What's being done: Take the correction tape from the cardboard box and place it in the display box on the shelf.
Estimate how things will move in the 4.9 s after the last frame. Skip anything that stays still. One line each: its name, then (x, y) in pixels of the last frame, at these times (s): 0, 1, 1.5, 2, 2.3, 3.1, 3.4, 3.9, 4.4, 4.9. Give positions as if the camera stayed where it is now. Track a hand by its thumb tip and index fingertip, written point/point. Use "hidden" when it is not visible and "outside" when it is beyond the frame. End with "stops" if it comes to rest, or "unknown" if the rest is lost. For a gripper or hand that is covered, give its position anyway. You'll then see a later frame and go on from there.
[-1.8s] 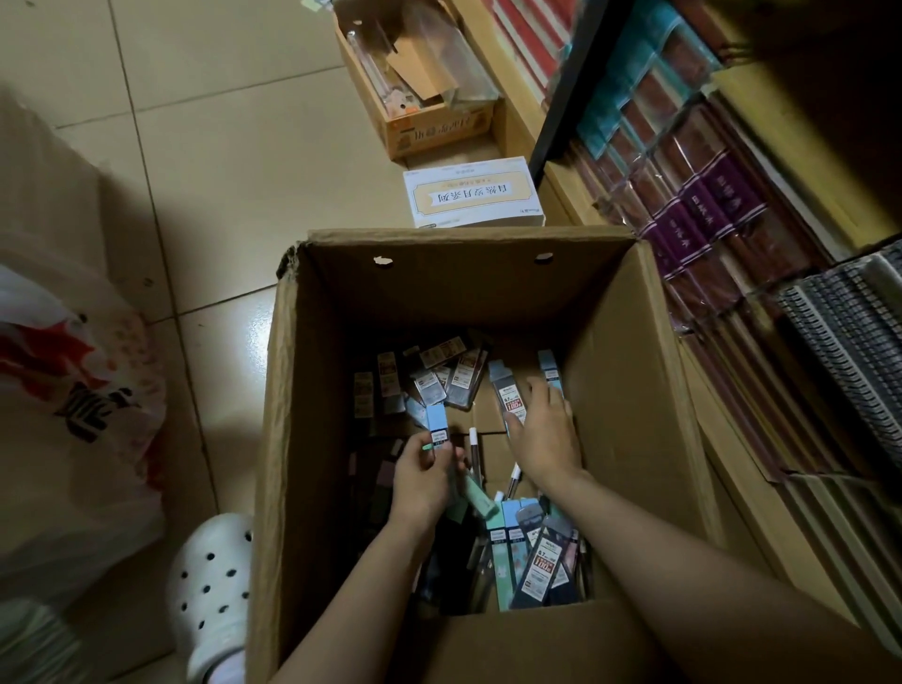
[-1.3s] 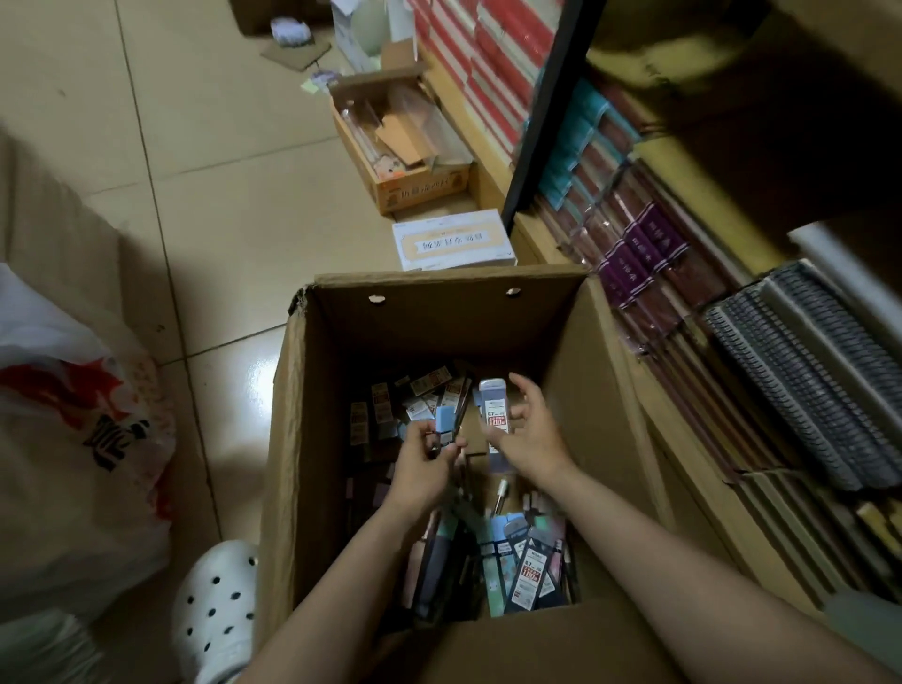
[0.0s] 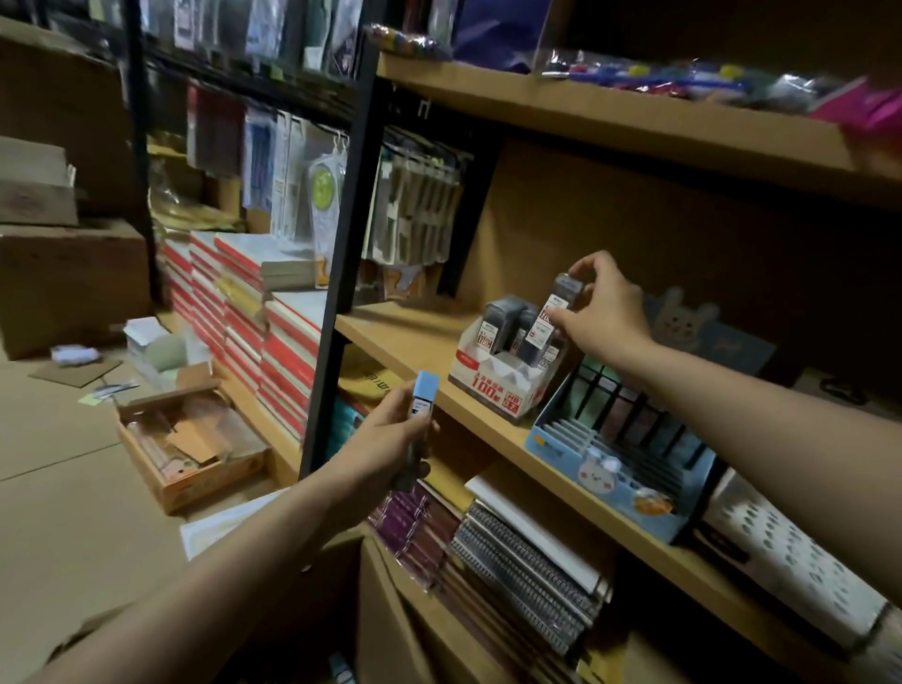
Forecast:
grey lead refill case with white label: (548, 319) (516, 336) (522, 342) stops
blue-capped slim refill case: (419, 420) (449, 410) (454, 412) (574, 387) (607, 406) (701, 424) (693, 422) (694, 431) (701, 438) hidden
left hand: (431, 409)/(439, 378) (453, 408)/(463, 393) (462, 414)/(464, 390) (549, 433)/(535, 386) (576, 444)/(586, 420) (554, 495)/(558, 419) (551, 493)/(557, 419) (551, 493)/(557, 418) (542, 508)/(555, 434) outside
right hand: (546, 309)/(568, 274) (516, 328)/(523, 304) (525, 311)/(532, 300) (591, 372)/(597, 353) (609, 386)/(614, 369) (716, 396)/(716, 371) (706, 391)/(704, 366) (691, 392)/(701, 373) (677, 398)/(685, 365) outside

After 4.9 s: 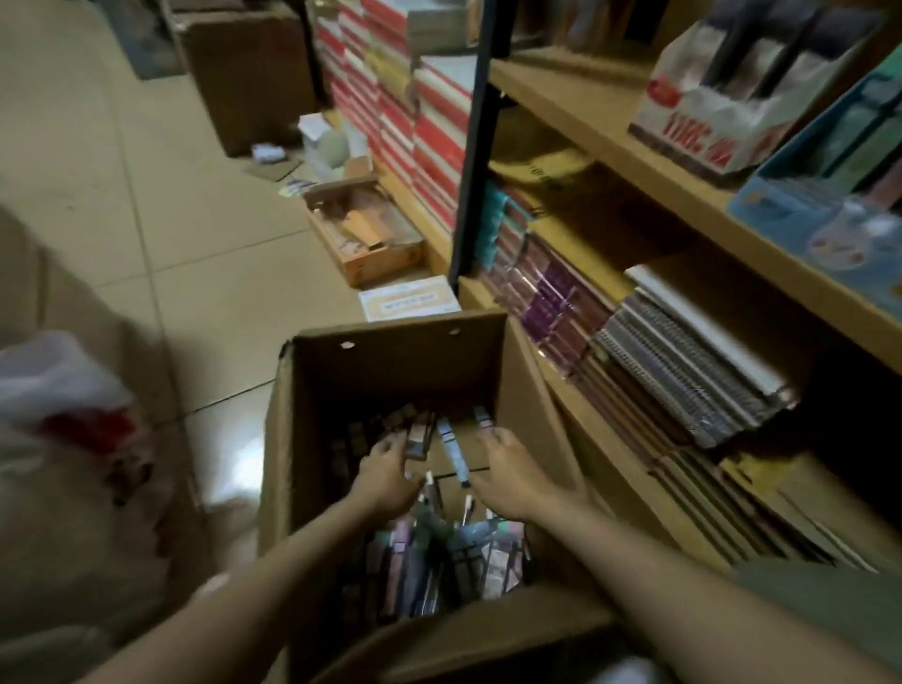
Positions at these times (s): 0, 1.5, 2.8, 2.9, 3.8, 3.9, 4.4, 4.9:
blue-capped slim refill case: hidden (403, 474) (376, 464) (378, 463) (433, 365) (445, 342) (582, 234) (613, 152)
blue-capped slim refill case: (452, 450) (456, 463) (393, 461) (395, 460) (450, 370) (463, 347) (614, 238) (646, 148)
grey lead refill case with white label: (420, 434) (420, 434) (420, 434) (427, 439) (496, 394) (526, 368) (700, 223) outside
left hand: (421, 472)/(408, 434) (414, 474)/(395, 480) (397, 465)/(399, 458) (400, 464)/(400, 458) (445, 381)/(449, 359) (457, 361)/(465, 334) (606, 242)/(623, 203) (641, 151)/(664, 118)
right hand: (468, 470)/(474, 429) (457, 487)/(458, 464) (416, 470)/(411, 433) (419, 476)/(416, 446) (497, 391)/(491, 345) (523, 363)/(520, 313) (695, 206)/(721, 114) outside

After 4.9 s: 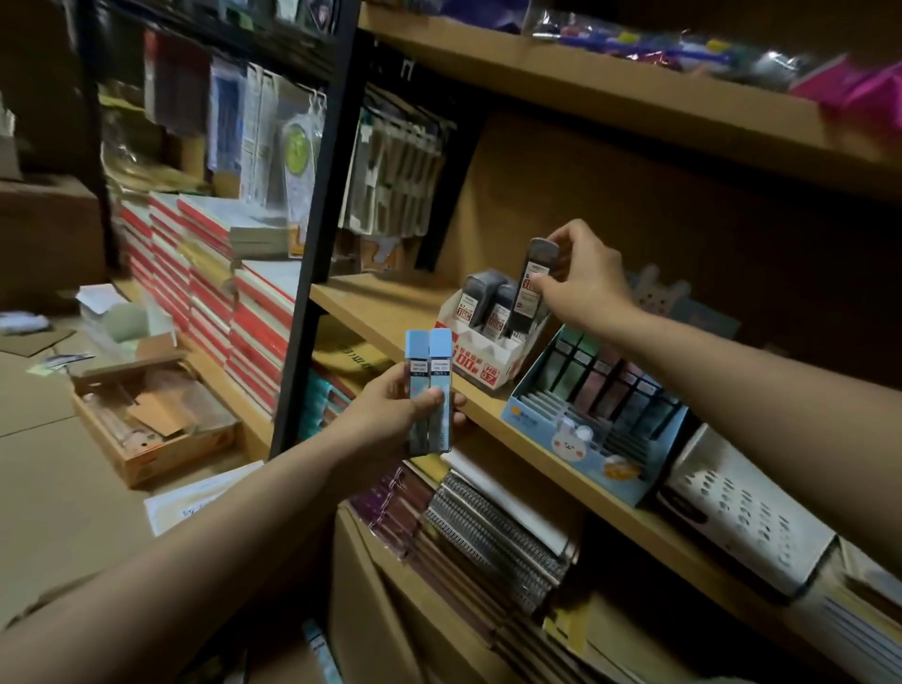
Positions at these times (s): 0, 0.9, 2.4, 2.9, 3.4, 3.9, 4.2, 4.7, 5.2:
blue-capped slim refill case: (419, 388) (424, 388) (537, 441) (535, 437) (616, 388) (659, 396) (644, 397) stops
blue-capped slim refill case: (441, 388) (445, 388) (670, 403) (668, 402) (672, 417) stops
grey lead refill case with white label: (531, 288) (522, 321) (533, 324) stops
left hand: (438, 388)/(449, 365) (442, 392)/(451, 366) (544, 446)/(549, 442) (539, 445)/(540, 429) (558, 435)/(550, 390) (549, 478)/(553, 404) (546, 476)/(553, 404) (536, 479)/(549, 410) outside/(206, 679)
right hand: (529, 279)/(543, 249) (501, 304)/(506, 278) (683, 385)/(688, 362) (680, 375)/(693, 350) (637, 352)/(644, 333) (671, 369)/(679, 353) (655, 371)/(669, 362) (665, 366)/(675, 336) (317, 675)/(306, 626)

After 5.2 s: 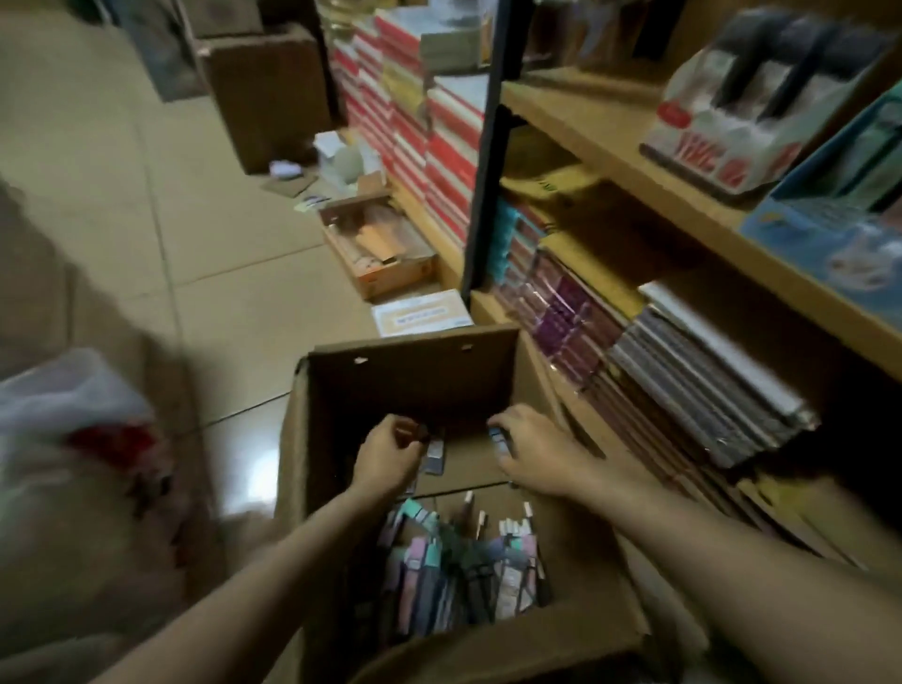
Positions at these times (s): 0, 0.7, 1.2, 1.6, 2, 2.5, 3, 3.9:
blue-capped slim refill case: (500, 443) (500, 443) (466, 470) (476, 474) (475, 485) (525, 386) (814, 303) outside
grey lead refill case with white label: hidden (411, 432) (411, 432) (436, 449) (432, 454) (474, 374) (687, 289) (736, 251)
left hand: (416, 446)/(413, 429) (436, 484)/(410, 449) (424, 481)/(415, 462) (440, 463)/(423, 437) (424, 470)/(426, 462) (488, 393)/(477, 355) (713, 316)/(723, 197) (751, 271)/(739, 155)
right hand: (492, 449)/(485, 414) (459, 483)/(484, 448) (464, 477)/(476, 452) (469, 486)/(482, 454) (463, 488)/(476, 462) (507, 409)/(534, 322) (799, 290)/(888, 186) outside

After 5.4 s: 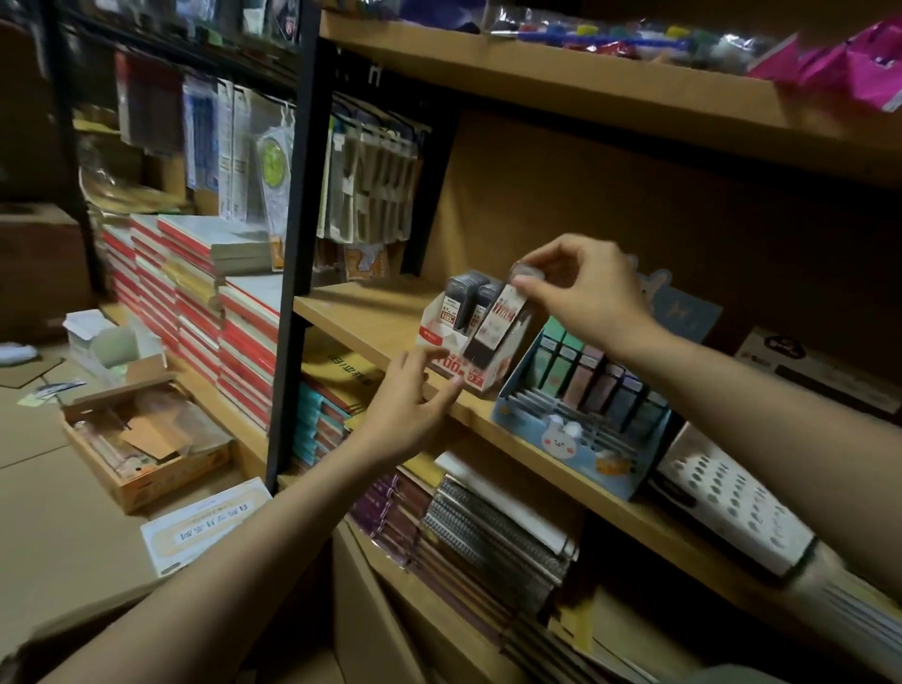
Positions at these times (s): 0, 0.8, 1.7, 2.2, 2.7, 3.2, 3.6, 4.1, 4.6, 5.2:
grey lead refill case with white label: (500, 317) (480, 314) hidden hidden hidden hidden hidden hidden (480, 315) (480, 315)
green-capped slim refill case: outside outside outside outside outside outside outside outside (344, 517) (390, 401)
grey lead refill case with white label: outside outside outside outside outside outside outside (312, 666) (432, 488) (513, 293)
left hand: (462, 377)/(451, 346) (466, 379)/(464, 332) outside outside outside outside outside outside/(236, 641) (350, 510)/(354, 470) (396, 374)/(385, 332)
right hand: (514, 281)/(521, 264) (480, 297)/(488, 286) outside outside outside outside outside outside/(311, 597) (424, 486)/(447, 423) (507, 290)/(536, 247)

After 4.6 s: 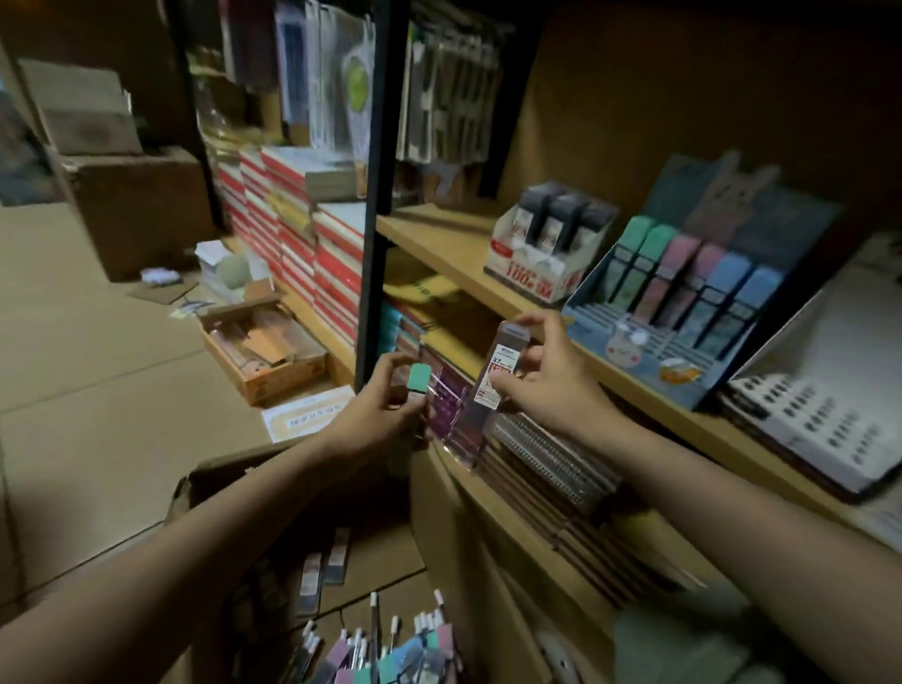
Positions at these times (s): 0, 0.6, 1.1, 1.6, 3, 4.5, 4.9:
green-capped slim refill case: (417, 395) (466, 304) (471, 301) (480, 301) (618, 262) hidden hidden
grey lead refill case with white label: (495, 378) (586, 195) (551, 211) (549, 226) (549, 226) hidden hidden
grey lead refill case with white label: hidden hidden hidden hidden hidden (401, 679) (391, 648)
left hand: (423, 394)/(427, 361) (465, 276)/(456, 237) (470, 271)/(460, 232) (477, 272)/(474, 258) (572, 362)/(589, 300) outside/(323, 653) (342, 669)/(335, 654)
right hand: (487, 377)/(511, 322) (581, 194)/(616, 144) (547, 221)/(565, 177) (560, 191)/(564, 174) (627, 242)/(643, 227) (418, 668)/(399, 628) (402, 636)/(391, 618)

